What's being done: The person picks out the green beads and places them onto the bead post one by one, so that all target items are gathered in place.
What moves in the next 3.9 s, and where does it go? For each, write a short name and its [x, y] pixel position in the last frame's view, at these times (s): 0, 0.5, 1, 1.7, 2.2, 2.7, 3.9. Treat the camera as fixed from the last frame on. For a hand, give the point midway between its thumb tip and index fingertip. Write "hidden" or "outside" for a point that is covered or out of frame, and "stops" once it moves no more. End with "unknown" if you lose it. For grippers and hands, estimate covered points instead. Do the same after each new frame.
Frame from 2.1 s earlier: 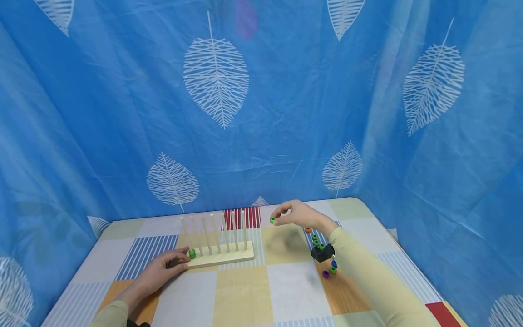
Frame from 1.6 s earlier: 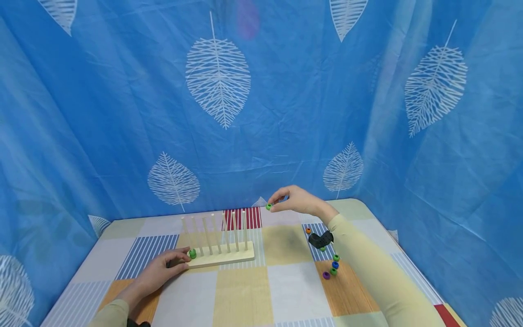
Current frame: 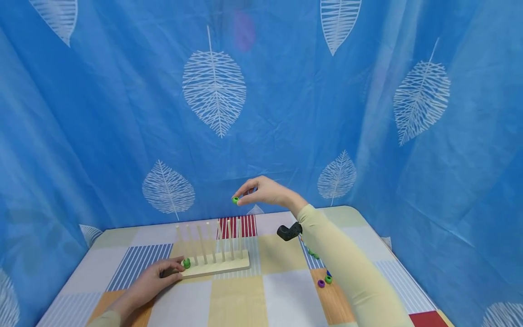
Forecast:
green bead: [235, 200] [229, 201] [220, 203] [203, 208] [193, 211] [184, 217] [176, 223]
right hand: [237, 202] [231, 204] [222, 204] [204, 208] [193, 211] [185, 217] [177, 223]

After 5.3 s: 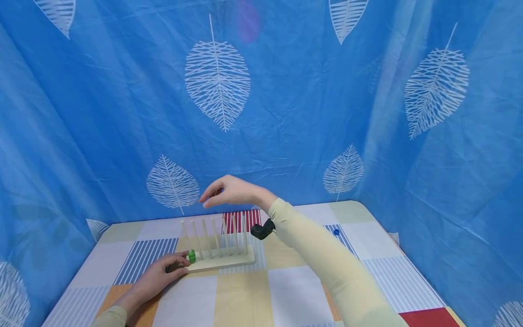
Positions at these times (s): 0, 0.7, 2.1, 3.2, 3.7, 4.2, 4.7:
right hand: [202, 206] [245, 200] [312, 233] [327, 250] stops

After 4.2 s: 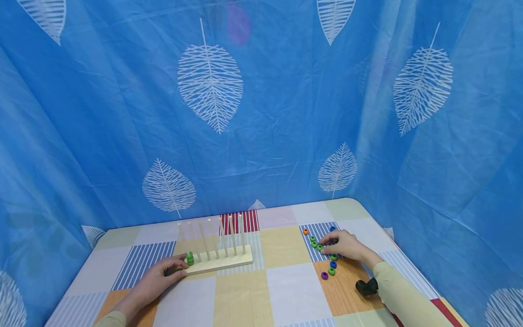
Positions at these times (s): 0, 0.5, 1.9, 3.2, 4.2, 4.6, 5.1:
green bead: [320, 247] [320, 247] [319, 247] [320, 246] [314, 228] [306, 217] [290, 207]
right hand: [322, 249] [322, 249] [322, 249] [323, 248] [317, 230] [308, 218] [293, 208]

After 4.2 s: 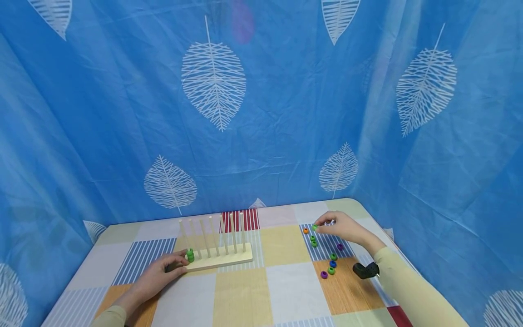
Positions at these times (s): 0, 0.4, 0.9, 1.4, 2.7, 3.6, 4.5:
green bead: [315, 227] [306, 216] [291, 205] [274, 202] [237, 198] [207, 206] [190, 209]
right hand: [318, 229] [309, 218] [294, 207] [276, 203] [239, 200] [209, 208] [191, 210]

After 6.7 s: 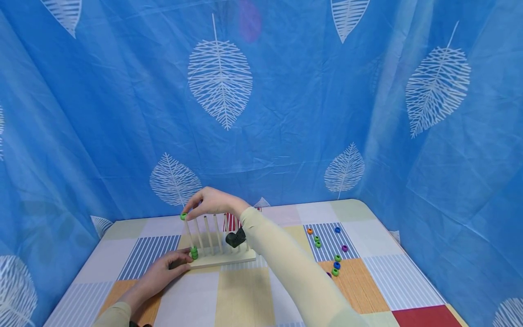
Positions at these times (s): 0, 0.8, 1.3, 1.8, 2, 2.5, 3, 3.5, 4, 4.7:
green bead: [184, 217] [193, 246] stops
right hand: [184, 218] [186, 215] [198, 206] [227, 200] [243, 197] [274, 205] [296, 221] [311, 235] [321, 240] [321, 246]

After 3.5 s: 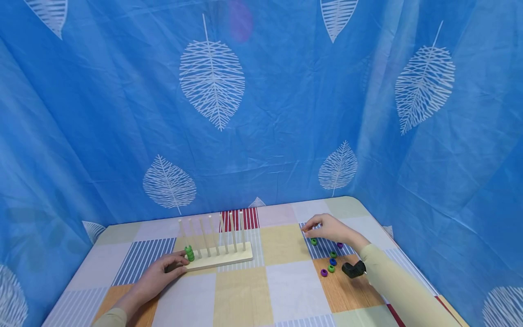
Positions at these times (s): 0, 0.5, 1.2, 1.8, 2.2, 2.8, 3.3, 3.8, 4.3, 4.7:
right hand: [306, 233] [316, 238] [317, 244] [316, 246] stops

